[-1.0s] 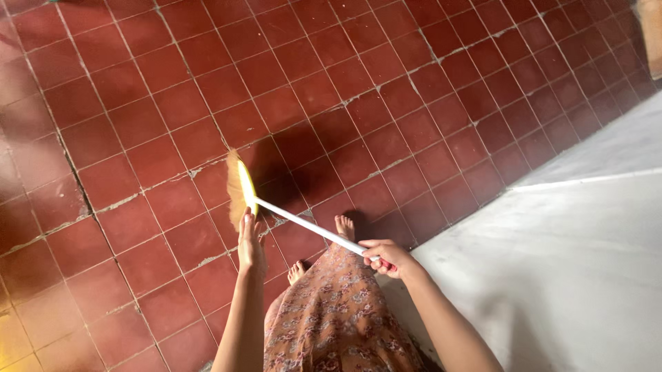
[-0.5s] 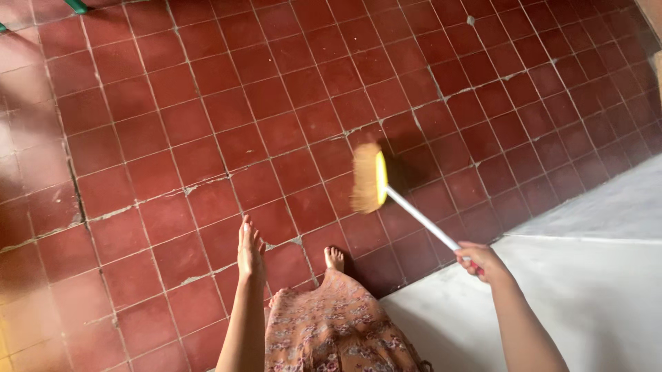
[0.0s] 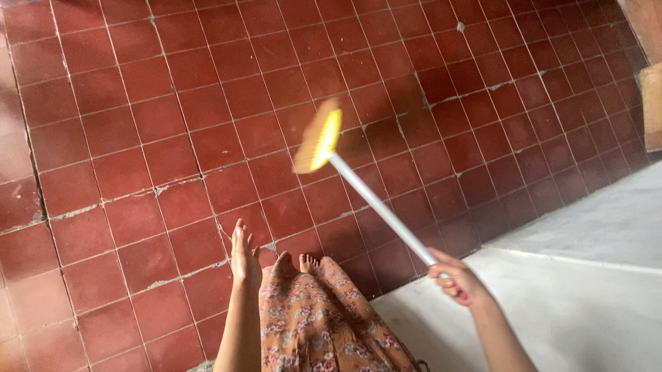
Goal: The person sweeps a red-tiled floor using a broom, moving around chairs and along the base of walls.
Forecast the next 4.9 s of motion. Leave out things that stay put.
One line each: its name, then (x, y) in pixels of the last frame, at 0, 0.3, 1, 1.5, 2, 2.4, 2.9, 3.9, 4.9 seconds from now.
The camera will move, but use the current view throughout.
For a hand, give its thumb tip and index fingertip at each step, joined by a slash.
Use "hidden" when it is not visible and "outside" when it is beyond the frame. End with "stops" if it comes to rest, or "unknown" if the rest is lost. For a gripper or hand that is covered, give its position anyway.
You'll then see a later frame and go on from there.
yellow broom with white handle: (372, 199) (263, 222) (391, 178) (290, 173) (334, 147) (414, 120) (252, 119) (330, 88) (361, 75)
left hand: (239, 232)/(240, 222) (236, 225)/(236, 217) (226, 192)/(228, 187) (226, 173)/(225, 169) (230, 137)/(229, 137) (242, 123)/(243, 123) (234, 117)/(233, 118) (198, 76)/(198, 80) (211, 75)/(210, 79)
right hand: (434, 269)/(427, 251) (331, 260)/(317, 248) (431, 225)/(425, 216) (369, 205)/(356, 199) (391, 160)/(382, 161) (479, 146)/(469, 142) (322, 130)/(310, 129) (410, 103)/(394, 103) (423, 87)/(414, 90)

